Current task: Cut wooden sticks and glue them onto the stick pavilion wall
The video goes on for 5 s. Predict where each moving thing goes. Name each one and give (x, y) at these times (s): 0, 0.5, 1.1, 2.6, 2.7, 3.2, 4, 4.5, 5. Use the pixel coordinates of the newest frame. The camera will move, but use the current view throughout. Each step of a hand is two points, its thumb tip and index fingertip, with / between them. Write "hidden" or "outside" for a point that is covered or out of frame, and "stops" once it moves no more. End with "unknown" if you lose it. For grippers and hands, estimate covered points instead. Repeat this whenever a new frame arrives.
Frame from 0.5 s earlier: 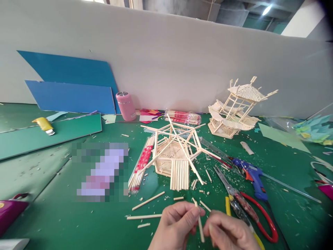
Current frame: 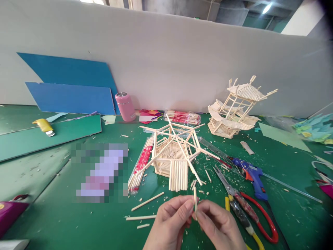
short wooden stick: (196, 203) (191, 182) (190, 177) stops
left hand: (195, 203)/(199, 203) (188, 195)/(188, 190) (181, 185)/(184, 192) (179, 183)/(184, 195) (179, 184)/(184, 195) (196, 190)/(197, 198) (193, 189)/(194, 192) (193, 189)/(194, 188) (193, 188)/(193, 193)
right hand: (196, 211)/(194, 225) (193, 187)/(196, 202) (191, 183)/(195, 198) (188, 182)/(190, 192) (190, 182)/(190, 190) (197, 188)/(191, 182) (187, 166)/(184, 170) (186, 167)/(189, 178) (186, 167)/(189, 176)

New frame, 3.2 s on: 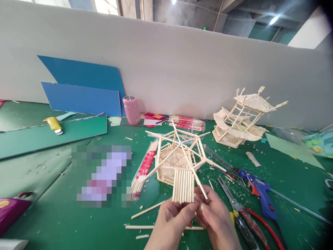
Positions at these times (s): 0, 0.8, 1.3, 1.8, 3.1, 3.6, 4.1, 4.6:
left hand: (202, 204)/(202, 212) (200, 203)/(199, 204) (199, 202)/(199, 201) (199, 201)/(198, 206) (200, 203)/(200, 199) (200, 200)/(198, 207) (199, 200)/(196, 206) outside
right hand: (202, 201)/(196, 193) (192, 176)/(189, 179) (191, 177)/(194, 188) (192, 177)/(194, 187) (192, 176)/(195, 187) (190, 178)/(193, 187) (190, 179)/(192, 188) (220, 196)/(214, 200)

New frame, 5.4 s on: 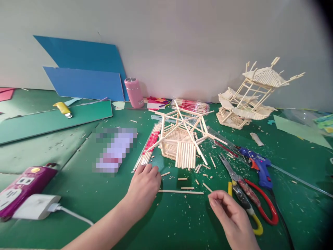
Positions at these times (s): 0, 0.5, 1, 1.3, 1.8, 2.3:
longer wooden stick: (157, 178) (181, 193) (212, 197) (206, 185) (214, 195) (209, 198)
left hand: (154, 178)/(156, 184) (173, 194)/(175, 204) (214, 201)/(211, 217) (202, 191)/(206, 208) (211, 201)/(213, 220) (206, 203)/(207, 221)
right hand: (211, 200)/(209, 204) (195, 204)/(192, 200) (219, 182)/(210, 188) (238, 171)/(235, 165) (225, 182)/(221, 168) (216, 159)/(214, 173)

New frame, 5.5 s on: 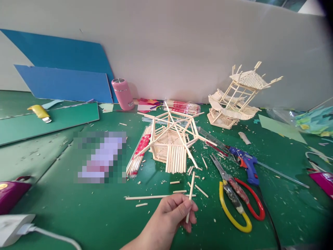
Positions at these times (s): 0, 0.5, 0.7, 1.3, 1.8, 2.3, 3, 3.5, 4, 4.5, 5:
longer wooden stick: (190, 197) (191, 200) (189, 198) (189, 188) (187, 183) (187, 182) (186, 181) stops
left hand: (194, 200)/(198, 214) (192, 203)/(198, 217) (192, 201)/(197, 216) (193, 195)/(197, 212) (190, 185)/(193, 202) (191, 185)/(193, 204) (189, 179)/(195, 194) (190, 175)/(195, 187) (190, 172)/(196, 186) (191, 172)/(198, 186) (190, 172)/(197, 184)

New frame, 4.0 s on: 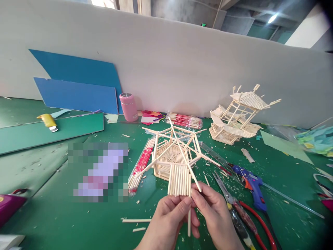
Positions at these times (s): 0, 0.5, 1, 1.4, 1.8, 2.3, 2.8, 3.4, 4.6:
longer wooden stick: (189, 204) (189, 204) (189, 204) (190, 203) (190, 204) (189, 203) (190, 204) (189, 204) (192, 220)
left hand: (195, 196)/(201, 212) (195, 195)/(203, 213) (194, 196)/(202, 209) (194, 195)/(202, 207) (196, 196)/(203, 207) (196, 197)/(204, 211) (196, 197)/(202, 212) (195, 195)/(203, 208) (196, 211)/(198, 225)
right hand: (192, 189)/(192, 204) (192, 188)/(193, 203) (192, 186)/(195, 206) (192, 187)/(193, 203) (192, 188)/(193, 204) (192, 188)/(191, 202) (192, 188)/(190, 200) (192, 187)/(189, 201) (220, 203)/(214, 197)

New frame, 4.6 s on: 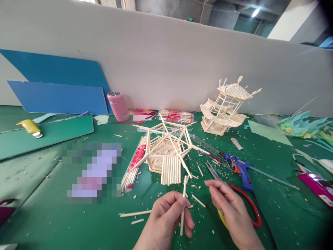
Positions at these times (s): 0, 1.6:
red and yellow scissors: (234, 194) (209, 230)
left hand: (187, 196)/(190, 209) (181, 203)/(184, 211)
right hand: (211, 188)/(205, 184) (213, 244)/(207, 220)

